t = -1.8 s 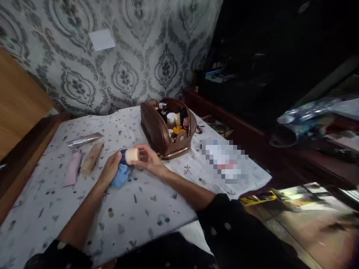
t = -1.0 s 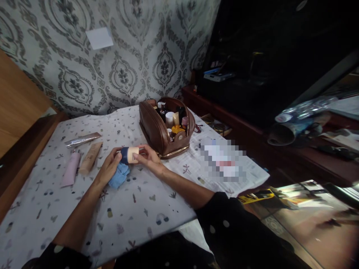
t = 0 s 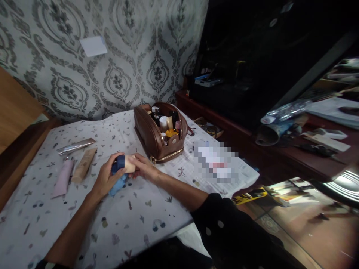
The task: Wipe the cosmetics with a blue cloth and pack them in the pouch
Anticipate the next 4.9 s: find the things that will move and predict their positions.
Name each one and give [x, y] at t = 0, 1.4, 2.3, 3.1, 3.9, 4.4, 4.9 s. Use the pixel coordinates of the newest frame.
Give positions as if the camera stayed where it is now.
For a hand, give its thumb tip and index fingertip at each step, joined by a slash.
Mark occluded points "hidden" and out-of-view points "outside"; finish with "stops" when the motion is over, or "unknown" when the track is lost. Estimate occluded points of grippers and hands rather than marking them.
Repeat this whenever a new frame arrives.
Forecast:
blue cloth: [118, 185] hidden [143, 135] [143, 137] [144, 136] [127, 154] [117, 175]
cream jar with navy lid: [125, 164] [146, 151] [159, 112] [158, 130] [158, 130] [163, 130] [163, 130]
right hand: [127, 156]/[129, 161] [138, 163]/[146, 137] [158, 119]/[157, 106] [163, 131]/[159, 130] [164, 133]/[161, 132] [160, 124]/[161, 126] [144, 147]/[160, 150]

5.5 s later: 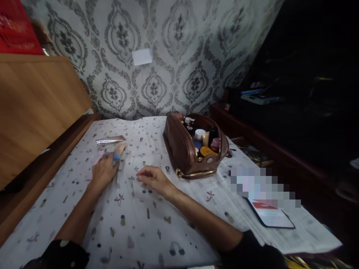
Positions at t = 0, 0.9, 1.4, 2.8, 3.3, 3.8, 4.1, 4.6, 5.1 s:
blue cloth: [114, 157] [101, 158] [121, 159] hidden [133, 162] [152, 165] [161, 175] [160, 175] [151, 168]
pink tube: [93, 172] [102, 170] [125, 168] [142, 182] [142, 182] [155, 173] [160, 172] [164, 165] [158, 170]
beige tube: [119, 150] [120, 159] [137, 154] stops
left hand: [119, 159]/[114, 156] [104, 162]/[100, 162] [128, 160]/[126, 159] unknown
right hand: [136, 178]/[138, 178] [138, 185]/[138, 185] [138, 178]/[139, 172] [146, 175]/[140, 183] [138, 188]/[142, 186] [158, 163]/[150, 163] [162, 158]/[157, 162] [164, 157]/[163, 160] [162, 164]/[163, 157]

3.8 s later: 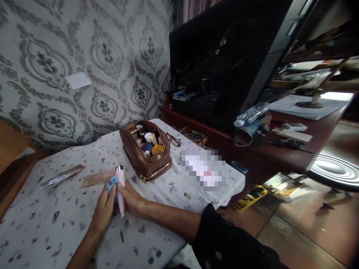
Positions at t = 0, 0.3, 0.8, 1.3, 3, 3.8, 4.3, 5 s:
blue cloth: [113, 184] [123, 189] [123, 190] [113, 188] hidden [90, 194] stops
pink tube: [121, 190] [125, 186] [127, 178] [121, 187] [119, 201] [111, 202] [110, 206] [112, 197]
left hand: [115, 184]/[118, 177] [126, 192]/[123, 174] [126, 193]/[123, 177] [119, 186]/[121, 179] unknown
right hand: [115, 180]/[112, 182] [121, 173]/[119, 178] [124, 171]/[124, 174] [121, 178]/[122, 171] [105, 210]/[116, 201] [111, 200]/[113, 197] [109, 205]/[109, 198] [107, 200]/[112, 199]

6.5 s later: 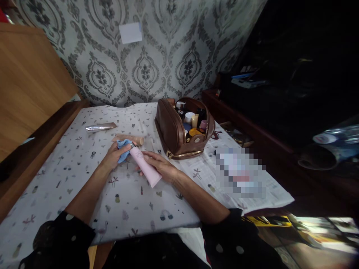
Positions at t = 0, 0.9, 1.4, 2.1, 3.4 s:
blue cloth: [123, 149] [126, 149] [144, 149] [133, 144] [144, 164]
pink tube: [145, 166] [143, 163] [151, 163] [147, 167] [160, 155]
left hand: [132, 145]/[134, 145] [132, 142]/[136, 142] [146, 153]/[145, 136] [135, 144]/[134, 137] [157, 158]/[154, 161]
right hand: [141, 158]/[138, 154] [140, 163]/[140, 160] [149, 150]/[147, 148] [144, 154]/[143, 158] [159, 148]/[155, 140]

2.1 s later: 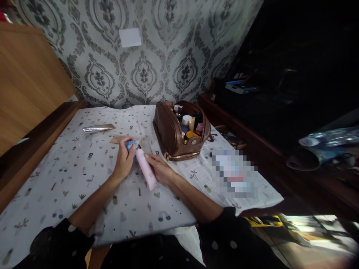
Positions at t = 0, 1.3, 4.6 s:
blue cloth: [132, 145] [143, 165] [131, 143]
pink tube: [145, 168] [159, 156] hidden
beige tube: [122, 140] [122, 140] [136, 140]
left hand: [134, 145]/[132, 139] [156, 158]/[153, 162] [130, 143]/[134, 135]
right hand: [143, 155]/[141, 159] [159, 149]/[154, 141] [183, 150]/[171, 127]

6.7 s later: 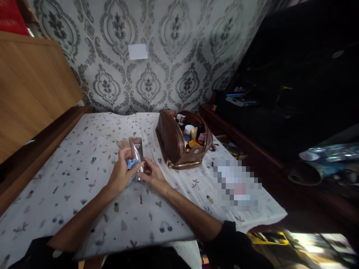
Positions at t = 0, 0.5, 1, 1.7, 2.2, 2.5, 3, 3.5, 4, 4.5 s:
blue cloth: [132, 164] [111, 161] [140, 179] [110, 159] [128, 171] [117, 162] [109, 158] [124, 166] [116, 166] [129, 178]
shiny metallic tube: [137, 156] [119, 176] [195, 167] [137, 165] hidden [123, 176] [108, 176] [120, 176] [109, 179] [126, 182]
left hand: [140, 161]/[131, 150] [115, 147]/[114, 153] [139, 173]/[143, 171] [113, 149]/[114, 152] [131, 162]/[133, 161] [122, 156]/[121, 162] [113, 152]/[112, 159] [128, 160]/[126, 165] [124, 157]/[120, 166] [136, 163]/[135, 167]
right hand: [134, 174]/[137, 160] [130, 184]/[130, 165] [135, 182]/[131, 164] [137, 174]/[134, 163] [133, 176]/[134, 168] [134, 177]/[134, 167] [139, 168]/[139, 165] [136, 173]/[138, 164] [138, 173]/[139, 161] [147, 158]/[142, 162]

